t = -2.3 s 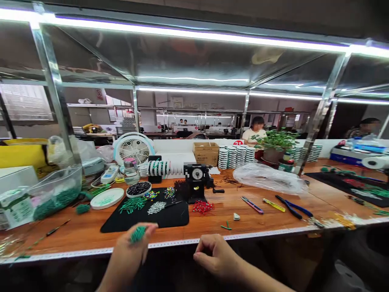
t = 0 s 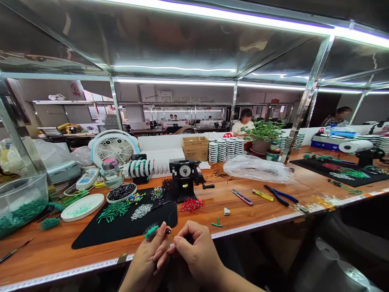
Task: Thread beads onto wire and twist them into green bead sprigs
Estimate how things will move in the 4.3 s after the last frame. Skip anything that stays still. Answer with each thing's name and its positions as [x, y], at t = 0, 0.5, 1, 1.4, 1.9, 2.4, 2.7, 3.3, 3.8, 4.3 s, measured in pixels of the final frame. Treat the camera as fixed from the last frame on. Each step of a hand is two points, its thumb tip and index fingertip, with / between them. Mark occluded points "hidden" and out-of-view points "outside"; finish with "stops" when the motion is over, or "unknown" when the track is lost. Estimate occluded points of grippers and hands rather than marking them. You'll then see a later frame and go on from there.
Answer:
green bead bunch on wire loops: [151, 231] [153, 232] [153, 232] [152, 234] [155, 232] [162, 232] [156, 231] [156, 233] [161, 233] [69, 232]
left hand: [167, 226]/[172, 235] [168, 228]/[172, 235] [169, 227]/[170, 235] [169, 224]/[174, 228] [173, 226]/[174, 234] [174, 236]/[171, 239] [169, 232]/[165, 239] [171, 236]/[166, 242] [166, 234]/[164, 244] [80, 226]/[78, 222]
right hand: [176, 238]/[179, 245] [177, 241]/[179, 245] [174, 237]/[176, 243] [173, 232]/[179, 246] [178, 228]/[178, 236] [176, 232]/[174, 239] [176, 239]/[175, 249] [175, 234]/[175, 246] [175, 244]/[179, 255] [185, 228]/[189, 240]

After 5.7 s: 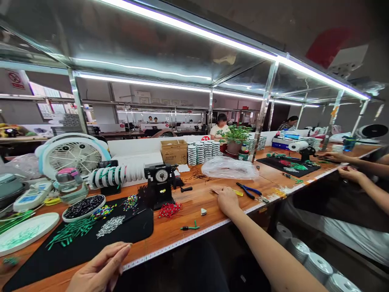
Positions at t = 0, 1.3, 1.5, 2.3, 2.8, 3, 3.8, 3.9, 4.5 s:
green tubes with black piece on line: [191, 228] [191, 228] [191, 228] hidden hidden hidden outside outside hidden
pink and blue thread snips: [216, 192] [205, 198] [218, 202] stops
left hand: [129, 246]/[127, 242] [129, 254]/[131, 252] [135, 251]/[138, 247] unknown
right hand: [222, 193]/[219, 194] [204, 196]/[206, 201] [187, 216]/[187, 209] [159, 235]/[165, 242] [163, 231]/[168, 237] [173, 227]/[172, 232] outside outside outside

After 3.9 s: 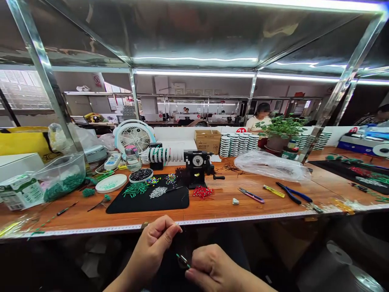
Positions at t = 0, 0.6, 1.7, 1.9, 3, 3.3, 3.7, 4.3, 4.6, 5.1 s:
green tubes with black piece on line: [182, 260] hidden [229, 209] stops
thin brown cord: hidden hidden hidden hidden hidden hidden hidden [187, 193] [197, 209] [194, 213]
left hand: [177, 224]/[177, 235] [204, 243]/[200, 260] [185, 216]/[180, 228] [175, 196]/[171, 204] [180, 177]/[175, 179] [179, 177]/[175, 180] [181, 177]/[176, 181] [185, 185]/[185, 192] [199, 216]/[197, 221] [204, 224]/[201, 224]
right hand: [187, 276]/[206, 278] [188, 270]/[185, 279] [188, 222]/[188, 227] [193, 212]/[195, 219] [193, 216]/[194, 219] [192, 216]/[193, 219] [192, 216]/[194, 219] [197, 201]/[195, 207] [198, 206]/[194, 210] [196, 213]/[194, 217]

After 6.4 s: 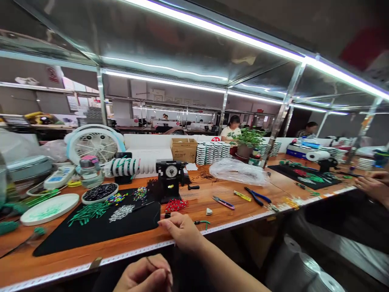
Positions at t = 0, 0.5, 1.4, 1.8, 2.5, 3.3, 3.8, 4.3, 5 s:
yellow utility knife: [242, 195] [238, 193] [223, 187] [224, 186] [229, 188] [232, 190] [240, 198] stops
thin brown cord: hidden hidden [212, 188] [213, 189] [217, 181] [198, 182] [147, 231] [149, 237] [174, 233]
right hand: [164, 219]/[160, 229] [236, 192]/[238, 190] [213, 189]/[211, 193] [214, 189]/[215, 194] unknown

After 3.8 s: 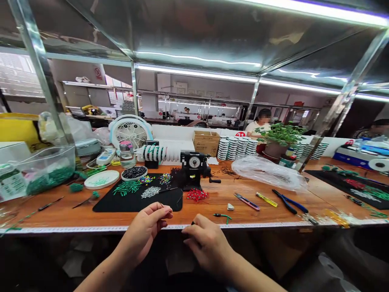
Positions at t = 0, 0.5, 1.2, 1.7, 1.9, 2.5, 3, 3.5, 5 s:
thin brown cord: [173, 210] [174, 216] [196, 217] [194, 214] [192, 214] [191, 217] [189, 218] [189, 218] [179, 208]
left hand: [172, 207]/[169, 211] [178, 215]/[174, 222] [202, 227]/[191, 234] [193, 212]/[195, 213] [196, 212]/[197, 217] [193, 216]/[187, 233] [188, 218]/[188, 225] [192, 218]/[188, 229] [191, 210]/[190, 213]
right hand: [190, 237]/[183, 231] [188, 215]/[186, 222] [196, 206]/[192, 212] [194, 217]/[196, 227] [192, 221]/[194, 231] [195, 227]/[199, 234] [196, 230]/[200, 236] [195, 229]/[200, 236] [197, 209]/[200, 217]

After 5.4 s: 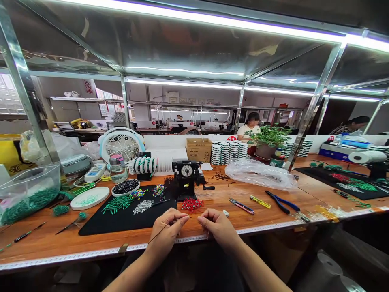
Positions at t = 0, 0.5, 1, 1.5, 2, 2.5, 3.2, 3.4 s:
thin brown cord: [163, 230] [172, 223] [178, 225] [186, 226] [185, 227] [179, 236] [193, 227] [194, 228]
left hand: [189, 216]/[189, 219] [194, 218]/[193, 221] [195, 221]/[196, 224] [169, 217]/[173, 218] [165, 218]/[169, 220] [171, 218]/[175, 224] [141, 216]/[145, 212] [142, 216]/[145, 213]
right hand: [196, 217]/[200, 224] [196, 218]/[199, 224] [195, 223]/[197, 230] [197, 229]/[200, 236] [198, 229]/[202, 236] [195, 224]/[196, 224] [188, 227]/[192, 236] [189, 228]/[193, 237]

